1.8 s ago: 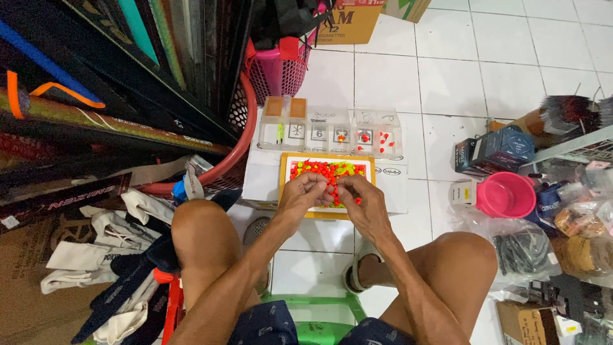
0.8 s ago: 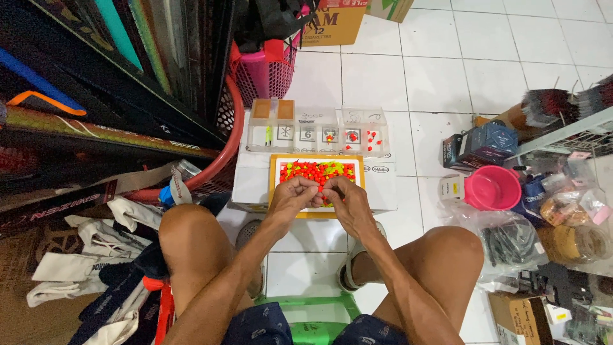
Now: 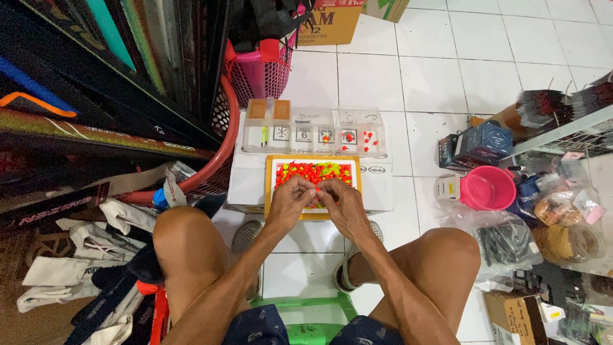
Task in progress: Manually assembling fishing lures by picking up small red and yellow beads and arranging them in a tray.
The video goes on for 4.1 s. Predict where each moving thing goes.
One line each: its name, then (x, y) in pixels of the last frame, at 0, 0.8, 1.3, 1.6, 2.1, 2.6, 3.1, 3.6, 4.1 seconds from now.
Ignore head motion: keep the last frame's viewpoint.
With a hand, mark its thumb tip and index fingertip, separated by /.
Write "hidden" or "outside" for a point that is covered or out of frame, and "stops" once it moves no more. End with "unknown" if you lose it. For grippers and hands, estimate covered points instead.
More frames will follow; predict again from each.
small red lure bead: (317, 190) (317, 191) (353, 158) (384, 134) hidden hidden hidden hidden hidden
left hand: (315, 191)/(314, 188) (314, 188)/(316, 189) (313, 190)/(317, 192) (312, 190)/(316, 193) (313, 192)/(316, 194) (314, 193)/(317, 195) (315, 194)/(318, 196) (317, 201)/(320, 202) (315, 197)/(318, 196)
right hand: (320, 191)/(316, 187) (321, 194)/(318, 188) (354, 162)/(353, 157) (384, 141)/(381, 135) (385, 134)/(381, 127) (356, 180)/(351, 178) (353, 193)/(349, 186) (352, 191)/(345, 186) (339, 177)/(333, 176)

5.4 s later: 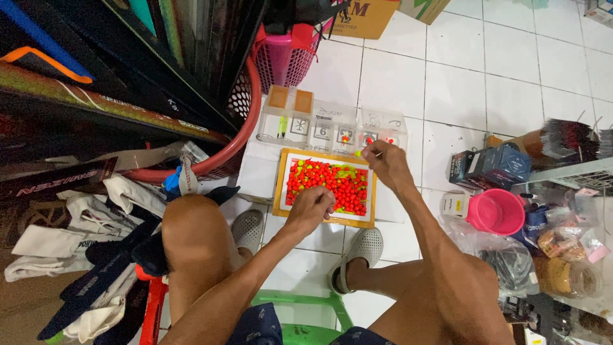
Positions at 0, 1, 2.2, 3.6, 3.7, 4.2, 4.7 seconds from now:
left hand: (330, 194)/(335, 205) (344, 222)/(345, 230) (346, 241)/(342, 249) (337, 219)/(338, 226) (332, 209)/(336, 213) (321, 175)/(331, 179) (319, 173)/(329, 182)
right hand: (365, 156)/(364, 155) (368, 157)/(365, 154) (351, 172)/(343, 167) (344, 169)/(341, 165) (342, 168)/(341, 164) (331, 177)/(327, 172) (331, 182)/(325, 171)

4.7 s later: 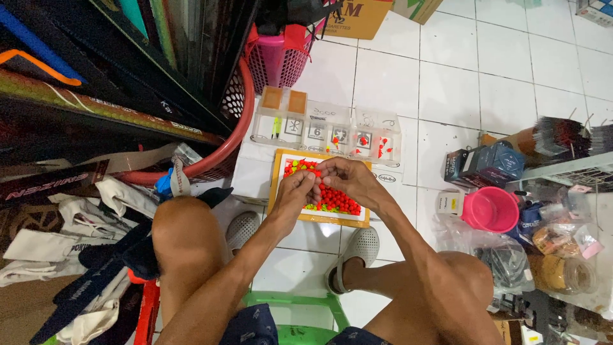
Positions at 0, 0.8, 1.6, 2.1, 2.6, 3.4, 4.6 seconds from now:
small red lure bead: (318, 173) (372, 143) hidden hidden hidden hidden hidden
small yellow lure bead: hidden hidden hidden hidden hidden (298, 163) (395, 143)
left hand: (312, 174)/(322, 182) (322, 186)/(329, 193) (282, 163)/(293, 163) (280, 161)/(292, 163) (272, 160)/(284, 161) (287, 168)/(292, 162) (300, 164)/(308, 162)
right hand: (323, 182)/(317, 171) (371, 148)/(370, 140) (361, 159)/(354, 154) (325, 164)/(322, 161) (304, 161)/(300, 160) (302, 163)/(300, 162) (396, 147)/(394, 141)

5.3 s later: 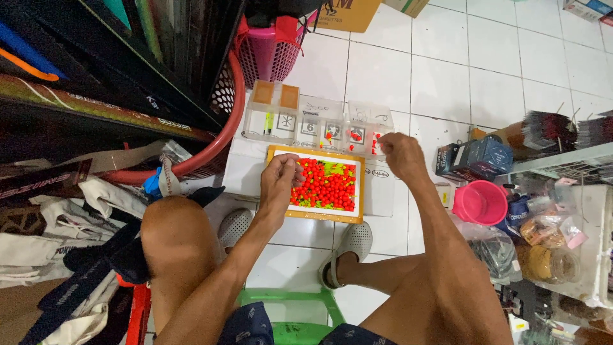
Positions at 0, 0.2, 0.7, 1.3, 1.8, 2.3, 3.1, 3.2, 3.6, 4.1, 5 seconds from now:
small red lure bead: hidden hidden hidden hidden (324, 174) (318, 182) (319, 179) (320, 178) (337, 162) (361, 141) (388, 140)
left hand: (289, 159)/(299, 158) (288, 159)/(297, 158) (289, 158)/(298, 156) (294, 164)/(303, 162) (319, 181)/(321, 174) (316, 181)/(318, 179) (312, 179)/(315, 170) stops
right hand: (387, 148)/(380, 142) (370, 167)/(362, 161) (340, 188)/(333, 180) (339, 183)/(333, 179) (326, 181)/(325, 175) (318, 190)/(316, 179) (318, 184)/(314, 176) (319, 183)/(316, 176) (335, 166)/(333, 158) (359, 146)/(358, 139) (387, 144)/(384, 137)

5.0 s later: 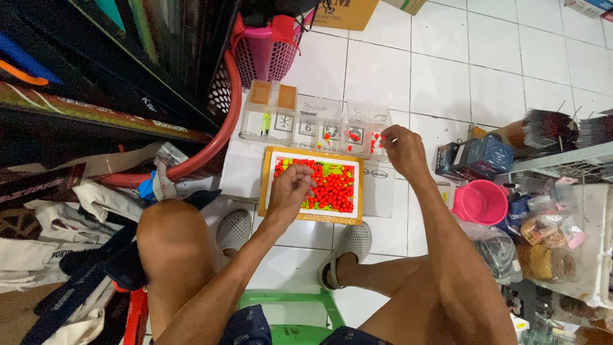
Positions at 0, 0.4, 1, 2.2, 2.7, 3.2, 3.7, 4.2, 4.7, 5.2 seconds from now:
left hand: (308, 177)/(314, 173) (305, 178)/(311, 174) (307, 179)/(313, 175) (310, 180)/(316, 177) (310, 181)/(315, 177) (311, 181)/(316, 178) (312, 181)/(317, 179) (321, 192)/(321, 186) (316, 185)/(318, 186) (313, 180)/(318, 183)
right hand: (386, 144)/(383, 137) (380, 140)/(375, 132) (376, 159)/(368, 150) (351, 204)/(348, 192) (341, 198)/(340, 190) (343, 195)/(342, 195) (346, 190)/(342, 189) (324, 184)/(323, 179) (325, 176)/(321, 180) (322, 184)/(318, 177)

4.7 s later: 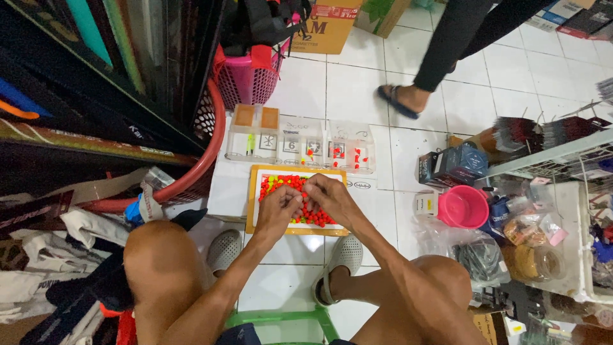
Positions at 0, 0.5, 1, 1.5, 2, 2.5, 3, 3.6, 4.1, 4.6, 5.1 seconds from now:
small red lure bead: (305, 195) (301, 190) (351, 160) (366, 156) hidden hidden hidden hidden hidden hidden hidden
left hand: (299, 198)/(301, 199) (296, 193)/(300, 196) (295, 195)/(300, 197) (294, 195)/(300, 195) (293, 194)/(299, 195) (293, 193)/(299, 194) (290, 190)/(297, 191) (293, 193)/(298, 194) (293, 194)/(299, 195) (296, 198)/(302, 198) (309, 213)/(312, 215)
right hand: (305, 188)/(303, 192) (303, 197)/(299, 190) (350, 161)/(349, 156) (370, 159)/(366, 154) (376, 157)/(371, 153) (367, 169)/(360, 163) (331, 208)/(321, 204) (323, 226)/(313, 225) (324, 220)/(317, 218) (323, 183)/(317, 181) (315, 171)/(310, 172)

